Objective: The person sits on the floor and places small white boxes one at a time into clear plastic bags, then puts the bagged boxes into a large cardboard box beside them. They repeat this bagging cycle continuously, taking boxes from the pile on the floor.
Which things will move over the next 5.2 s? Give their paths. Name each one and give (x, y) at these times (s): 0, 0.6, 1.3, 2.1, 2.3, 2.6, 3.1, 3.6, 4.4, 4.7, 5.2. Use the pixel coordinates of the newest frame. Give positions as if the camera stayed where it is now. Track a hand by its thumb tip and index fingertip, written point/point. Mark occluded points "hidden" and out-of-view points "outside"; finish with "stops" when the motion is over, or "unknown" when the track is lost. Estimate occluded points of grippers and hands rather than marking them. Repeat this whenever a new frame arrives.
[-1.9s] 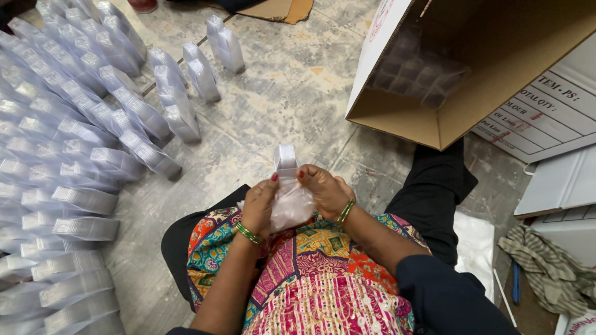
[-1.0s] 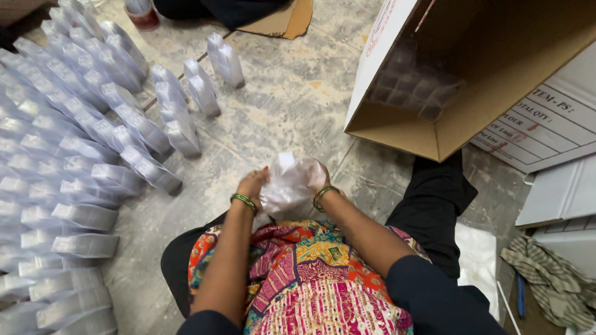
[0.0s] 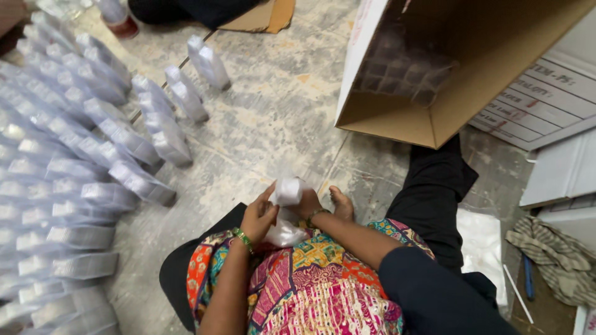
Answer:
stack of small translucent white boxes: (290, 194) (422, 77) hidden hidden hidden hidden hidden hidden hidden hidden hidden
stack of small translucent white boxes: (172, 148) (172, 148) (172, 148) (172, 148) (184, 153) (236, 157) (262, 157) stops
clear plastic bag: (289, 196) (422, 81) hidden hidden hidden hidden hidden hidden hidden hidden hidden
clear plastic bag: hidden hidden hidden hidden hidden hidden (290, 195) (283, 191) (283, 191) (288, 195) (284, 185)
bundle of clear plastic bags: (284, 234) (286, 231) (291, 243) (316, 226) (317, 225) (316, 219) (296, 203) (285, 203) (284, 206) (287, 208) (279, 207)
left hand: (277, 207)/(276, 184) (279, 203)/(282, 198) (284, 213)/(286, 213) (314, 195)/(313, 192) (319, 188)/(317, 178) (311, 188)/(311, 191) (269, 165)/(284, 168) (277, 172)/(279, 171) (269, 169)/(275, 172) (276, 174)/(282, 179) (263, 171)/(270, 173)
right hand: (281, 204)/(285, 190) (390, 123)/(414, 115) (403, 53)/(432, 30) (194, 158)/(183, 127) (195, 166)/(177, 139) (248, 167)/(235, 145) (292, 169)/(294, 159) (291, 172)/(294, 174) (290, 165)/(292, 171) (297, 164)/(297, 167) (304, 161)/(298, 161)

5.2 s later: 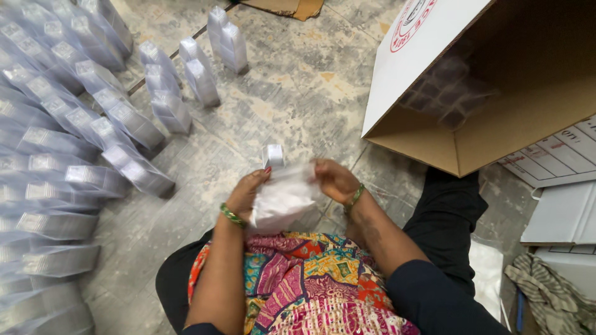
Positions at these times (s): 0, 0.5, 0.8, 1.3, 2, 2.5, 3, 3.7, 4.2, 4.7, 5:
stack of small translucent white boxes: (274, 157) (280, 167) (298, 172) (295, 176) (292, 182) (278, 184) hidden hidden hidden hidden hidden
stack of small translucent white boxes: (202, 83) (202, 83) (202, 83) (218, 106) (324, 164) (298, 176) (292, 179) stops
clear plastic bag: (289, 186) (279, 171) (295, 174) (303, 185) (290, 185) (277, 187) hidden hidden hidden hidden hidden
clear plastic bag: hidden hidden hidden hidden hidden hidden hidden (288, 214) (291, 216) (287, 198) (278, 172)
bundle of clear plastic bags: (280, 208) (264, 209) (252, 217) (254, 216) (238, 211) (237, 207) (267, 207) (287, 226) (288, 229) (279, 221) (268, 203)
left hand: (269, 169)/(275, 171) (264, 161)/(260, 164) (275, 170)/(272, 167) (287, 174)/(287, 172) (273, 181)/(273, 176) (267, 179)/(266, 173) (236, 175)/(239, 170) (272, 194)/(274, 197) (273, 194)/(277, 198) (261, 195)/(268, 193) (256, 155)/(256, 157)
right hand: (314, 165)/(308, 164) (290, 164)/(290, 161) (264, 108)/(276, 93) (233, 114)/(217, 100) (315, 179)/(325, 152) (295, 190)/(293, 160) (306, 183)/(305, 163) (297, 190)/(301, 196) (304, 189)/(303, 194) (308, 176)/(306, 176) (290, 156)/(289, 153)

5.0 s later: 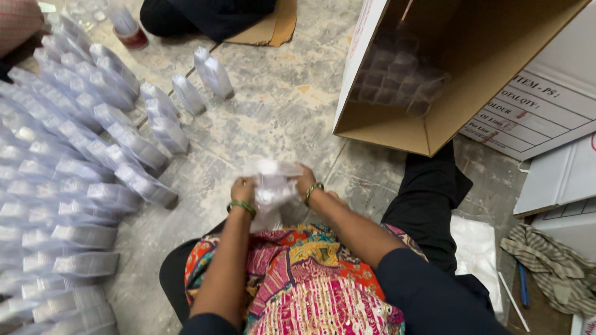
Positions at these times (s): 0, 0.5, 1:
stack of small translucent white boxes: (269, 177) (272, 178) (286, 196)
clear plastic bag: (274, 181) (267, 186) (284, 200)
bundle of clear plastic bags: (268, 210) (271, 217) (287, 230)
left hand: (252, 168)/(253, 170) (254, 186)/(251, 190) (269, 199)/(273, 190)
right hand: (283, 164)/(282, 163) (264, 196)/(267, 171) (278, 209)/(287, 193)

